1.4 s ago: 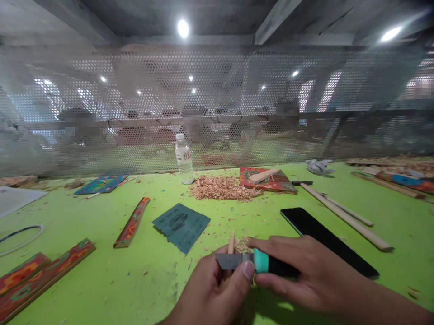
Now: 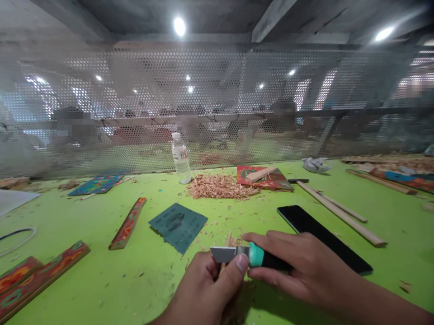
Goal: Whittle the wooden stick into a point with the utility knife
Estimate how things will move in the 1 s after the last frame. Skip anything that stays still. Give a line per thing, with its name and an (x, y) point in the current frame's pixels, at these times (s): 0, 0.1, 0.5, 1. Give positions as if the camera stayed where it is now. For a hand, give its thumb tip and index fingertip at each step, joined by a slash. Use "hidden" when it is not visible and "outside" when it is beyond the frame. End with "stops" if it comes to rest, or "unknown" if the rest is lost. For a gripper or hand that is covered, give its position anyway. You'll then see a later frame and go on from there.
pointed wooden stick: (224, 265) (224, 265) (225, 254) (226, 260)
black and teal utility knife: (257, 255) (257, 255) (265, 238) (272, 224)
left hand: (248, 254)/(240, 287) (246, 251)/(232, 291) (245, 245)/(234, 299) (250, 258)/(235, 289)
right hand: (254, 274)/(242, 248) (253, 272)/(242, 242) (259, 254)/(247, 229) (251, 227)/(266, 244)

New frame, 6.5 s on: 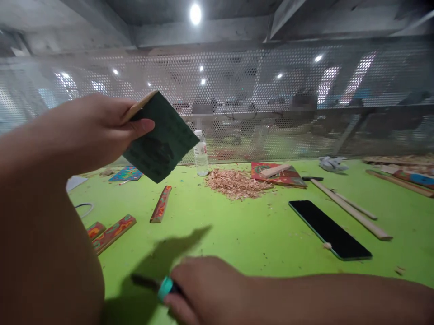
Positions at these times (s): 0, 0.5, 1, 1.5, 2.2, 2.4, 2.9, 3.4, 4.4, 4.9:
pointed wooden stick: (136, 108) (131, 105) (136, 110) (149, 117) (192, 157) (212, 176) (220, 179) (222, 216) (234, 226) (234, 225)
black and teal utility knife: (166, 288) (229, 183) (242, 275) (261, 211) (262, 187) (263, 206) (267, 198) (268, 197) (267, 215) (265, 220)
dark green sandpaper sheet: (161, 137) (160, 136) (165, 141) (175, 148) (202, 191) (221, 229) (251, 256) stops
left hand: (151, 126)/(134, 139) (151, 126)/(134, 140) (150, 134)/(138, 143) (161, 140)/(143, 146) (207, 176)/(202, 183) (223, 193)/(214, 192) (245, 192)/(223, 200) (247, 196)/(241, 212) (242, 220)/(251, 235) (251, 221)/(248, 240)
right hand: (163, 313)/(177, 301) (224, 194)/(224, 187) (252, 282)/(249, 280) (261, 211)/(261, 212) (254, 190)/(255, 185) (256, 202)/(256, 206) (258, 207)/(265, 210) (259, 197)/(260, 211) (261, 220)/(264, 228) (260, 227)/(262, 233)

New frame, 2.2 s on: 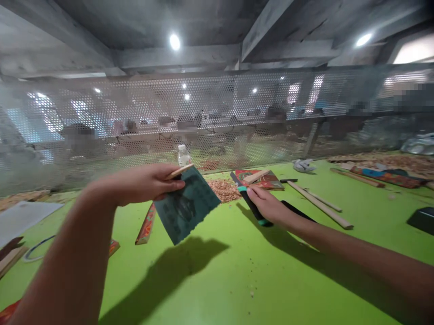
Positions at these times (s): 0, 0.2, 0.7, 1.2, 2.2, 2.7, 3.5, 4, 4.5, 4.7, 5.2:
pointed wooden stick: (175, 173) (197, 189) (203, 191) (209, 227) (222, 236) (221, 235) (222, 237) (225, 234) (222, 238) (222, 235) (222, 239)
black and teal utility knife: (246, 194) (248, 212) (250, 204) (251, 203) (251, 220) (250, 225) (248, 233) (248, 241) (248, 237) (251, 222) (248, 238)
dark green sandpaper sheet: (186, 204) (209, 241) (238, 261) stops
left hand: (190, 189)/(187, 196) (208, 204)/(200, 204) (226, 201)/(207, 211) (230, 204)/(227, 220) (229, 228)/(238, 243) (236, 229)/(236, 247) (239, 228)/(240, 252) (248, 232)/(238, 259) (242, 227)/(238, 258) (239, 226)/(235, 255) (246, 230)/(234, 259)
right hand: (239, 198)/(239, 193) (241, 209)/(243, 213) (243, 213)/(250, 216) (242, 204)/(246, 217) (246, 226)/(250, 233) (245, 233)/(249, 239) (246, 242)/(242, 237) (246, 251)/(247, 250) (245, 246)/(240, 241) (247, 231)/(242, 224) (244, 248)/(245, 246)

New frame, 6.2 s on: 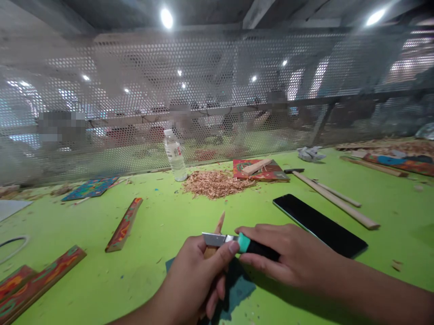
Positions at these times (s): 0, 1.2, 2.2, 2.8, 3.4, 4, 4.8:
pointed wooden stick: (212, 249) (214, 241) (215, 244) (214, 244) (214, 241) (214, 240) (214, 244)
black and teal utility knife: (245, 244) (248, 225) (248, 229) (246, 236) (252, 218) (258, 204) (250, 226)
left hand: (242, 237)/(229, 275) (235, 231)/(227, 267) (239, 233)/(229, 267) (239, 230)/(227, 271) (235, 229)/(226, 270) (236, 229)/(226, 269) (243, 235)/(228, 263)
right hand: (241, 256)/(242, 253) (244, 237)/(238, 230) (244, 243)/(241, 240) (243, 248)/(235, 234) (250, 228)/(246, 225) (253, 217)/(248, 209) (246, 236)/(247, 239)

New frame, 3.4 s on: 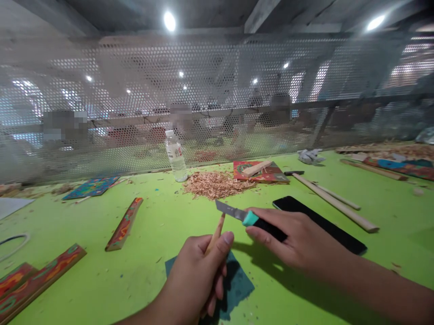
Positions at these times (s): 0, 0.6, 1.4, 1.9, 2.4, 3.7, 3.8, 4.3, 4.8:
pointed wooden stick: (214, 241) (214, 241) (214, 245) (215, 245) (214, 246) (209, 259) (208, 257) (207, 257) (205, 263)
black and teal utility knife: (252, 219) (257, 205) (249, 227) (247, 236) (247, 237) (247, 225) (247, 223) (241, 219) (240, 229)
left hand: (235, 230)/(225, 270) (236, 229)/(225, 269) (242, 236)/(227, 263) (239, 232)/(226, 270) (241, 233)/(226, 269) (219, 221)/(218, 257) (218, 220)/(218, 255) (213, 216)/(219, 249) (215, 218)/(220, 247)
right hand: (249, 229)/(245, 226) (253, 218)/(248, 210) (245, 237)/(246, 240) (244, 248)/(236, 241) (243, 247)/(239, 250) (240, 233)/(248, 246) (240, 229)/(244, 241) (241, 234)/(231, 221) (239, 248)/(231, 220)

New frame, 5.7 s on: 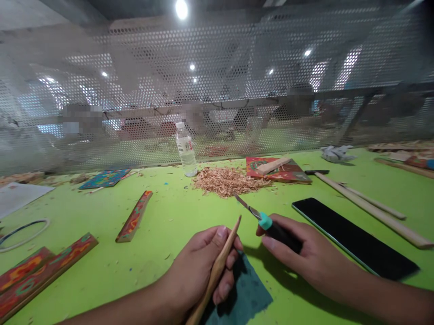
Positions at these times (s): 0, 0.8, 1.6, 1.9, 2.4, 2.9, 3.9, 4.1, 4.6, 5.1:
pointed wooden stick: (216, 273) (212, 273) (215, 273) (210, 271) (211, 272) (220, 256) (228, 249) (227, 251) (224, 255) (223, 251)
black and teal utility knife: (267, 223) (264, 221) (263, 223) (262, 224) (262, 225) (259, 233) (255, 255) (254, 254) (254, 249) (256, 235)
left hand: (232, 223)/(238, 248) (220, 219)/(238, 242) (233, 228)/(243, 241) (227, 226)/(243, 239) (232, 256)/(247, 243) (249, 257)/(244, 249) (269, 260)/(251, 271) (265, 255)/(248, 275) (260, 242)/(242, 281) (261, 249)/(241, 262)
right hand: (259, 235)/(259, 244) (257, 233)/(261, 242) (256, 237)/(261, 248) (256, 238)/(260, 248) (257, 240)/(255, 245) (256, 251)/(243, 233) (254, 275)/(249, 265) (255, 275)/(243, 250) (254, 268)/(244, 239) (256, 251)/(246, 234)

